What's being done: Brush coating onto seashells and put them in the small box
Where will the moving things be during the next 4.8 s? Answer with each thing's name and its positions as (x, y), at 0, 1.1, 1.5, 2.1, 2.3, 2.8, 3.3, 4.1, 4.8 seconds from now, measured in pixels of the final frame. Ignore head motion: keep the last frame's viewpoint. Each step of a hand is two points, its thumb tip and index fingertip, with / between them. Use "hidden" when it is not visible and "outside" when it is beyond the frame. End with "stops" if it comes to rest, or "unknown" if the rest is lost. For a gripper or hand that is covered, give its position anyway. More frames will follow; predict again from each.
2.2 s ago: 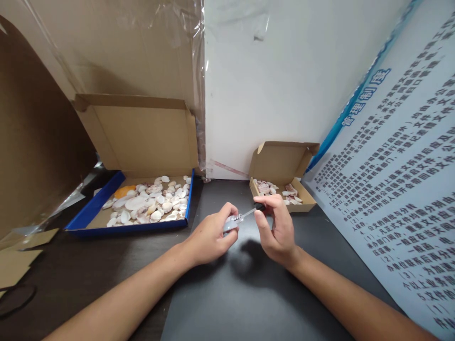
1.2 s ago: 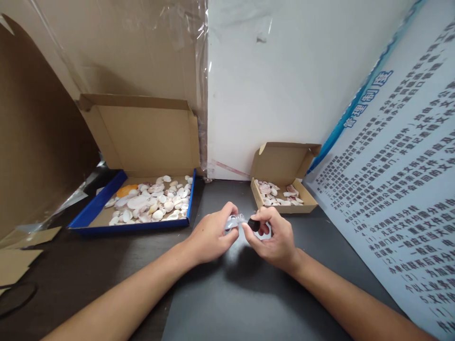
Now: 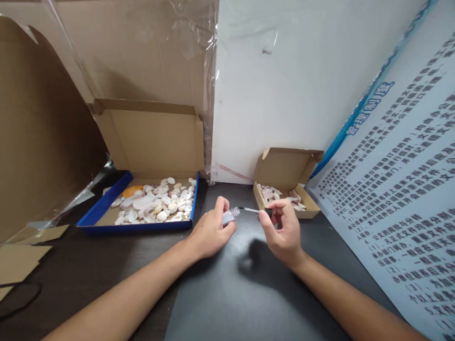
small clear bottle: (230, 216) (236, 196) stops
left hand: (232, 222)/(228, 215) (236, 201)/(237, 198) (237, 208)/(234, 194) (186, 200)/(191, 201) (186, 206)/(192, 205) (176, 198)/(176, 203) (182, 196)/(181, 200) (179, 192)/(184, 192) (178, 192)/(181, 193)
right hand: (262, 212)/(267, 210) (259, 204)/(259, 216) (259, 203)/(258, 218) (255, 204)/(258, 222) (254, 204)/(258, 222) unknown

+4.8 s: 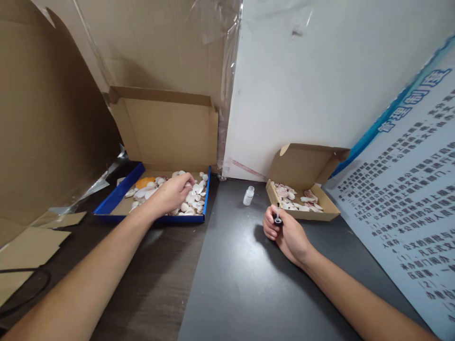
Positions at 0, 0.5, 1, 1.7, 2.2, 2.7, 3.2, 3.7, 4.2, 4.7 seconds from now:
black cap with brush: (277, 219) (277, 219) (277, 219) (277, 219) (277, 219) (278, 219) (278, 219) (278, 220) (277, 221) (281, 232)
small white seashell: hidden hidden hidden hidden hidden hidden (203, 172) (198, 178) (198, 184) (260, 239)
left hand: (190, 186)/(194, 187) (202, 185)/(206, 183) (195, 175)/(197, 177) (207, 182)/(204, 180) (203, 168)/(202, 173) (208, 169)/(202, 176) (206, 172)/(204, 178) (203, 182)/(200, 184) (205, 186)/(204, 188) (271, 238)/(268, 243)
right hand: (271, 204)/(273, 223) (271, 205)/(273, 224) (270, 204)/(273, 223) (269, 205)/(272, 223) (270, 205)/(272, 223) (270, 205)/(273, 223) (270, 206)/(272, 223) (270, 207)/(272, 224) (271, 208)/(272, 223) (273, 217)/(272, 236)

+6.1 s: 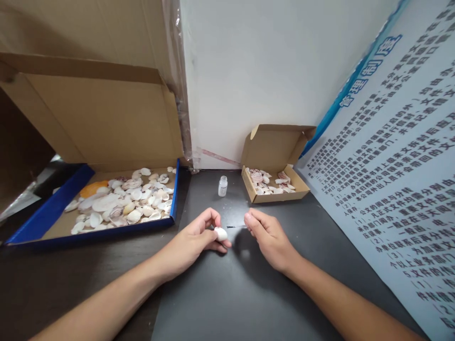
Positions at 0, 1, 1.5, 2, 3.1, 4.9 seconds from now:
right hand: (244, 214)/(255, 232) (240, 224)/(248, 232) (240, 226)/(248, 234) stops

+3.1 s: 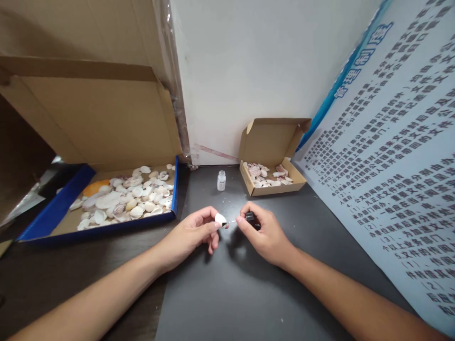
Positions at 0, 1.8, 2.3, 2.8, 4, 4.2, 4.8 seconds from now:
black cap with brush: (246, 220) hidden hidden (312, 197) (241, 220) stops

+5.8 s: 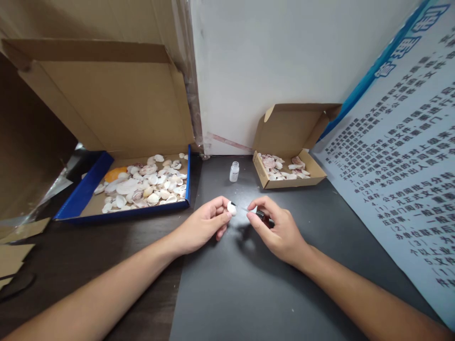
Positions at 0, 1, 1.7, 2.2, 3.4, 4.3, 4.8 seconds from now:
black cap with brush: (257, 214) (255, 213) (255, 210) (248, 211) (249, 207) (246, 215) (249, 216)
small white seashell: (232, 208) (232, 210) (230, 207) (230, 207) (227, 199) stops
left hand: (238, 212)/(231, 215) (237, 214)/(232, 217) (235, 210)/(229, 214) (235, 209)/(228, 213) (233, 202)/(226, 206) stops
right hand: (249, 216)/(250, 214) (250, 214)/(249, 211) (252, 211)/(249, 213) (252, 210)/(248, 221) (247, 210)/(250, 224) (244, 213)/(247, 226) (242, 216)/(247, 226)

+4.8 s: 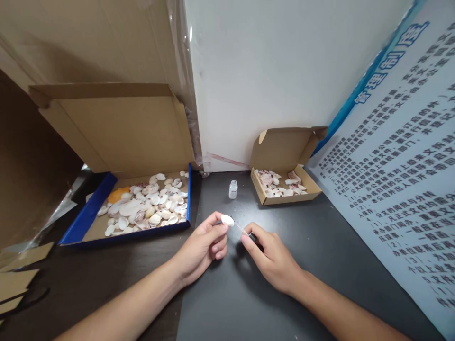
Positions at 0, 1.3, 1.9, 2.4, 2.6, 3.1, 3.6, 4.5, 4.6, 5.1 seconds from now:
black cap with brush: (248, 236) (247, 241) (248, 239) (245, 245) (246, 241) (245, 249) (246, 241) (249, 241) (247, 237) (249, 235)
small white seashell: (227, 220) (226, 221) (226, 221) (225, 220) (226, 221) (232, 229) (191, 197) hidden hidden hidden
left hand: (231, 225)/(225, 227) (231, 223)/(222, 231) (231, 222)/(220, 230) (231, 223)/(220, 229) (232, 224)/(221, 229) (239, 236)/(229, 242) (193, 205)/(190, 209) (163, 195)/(162, 193) (162, 201)/(159, 196) (168, 215)/(172, 219)
right hand: (242, 237)/(247, 247) (239, 243)/(244, 249) (239, 244)/(244, 251) (237, 248)/(241, 253) (238, 247)/(242, 253) (234, 255)/(241, 262) (236, 248)/(243, 257) (240, 245)/(247, 258) (244, 242)/(251, 259) (244, 238)/(249, 237)

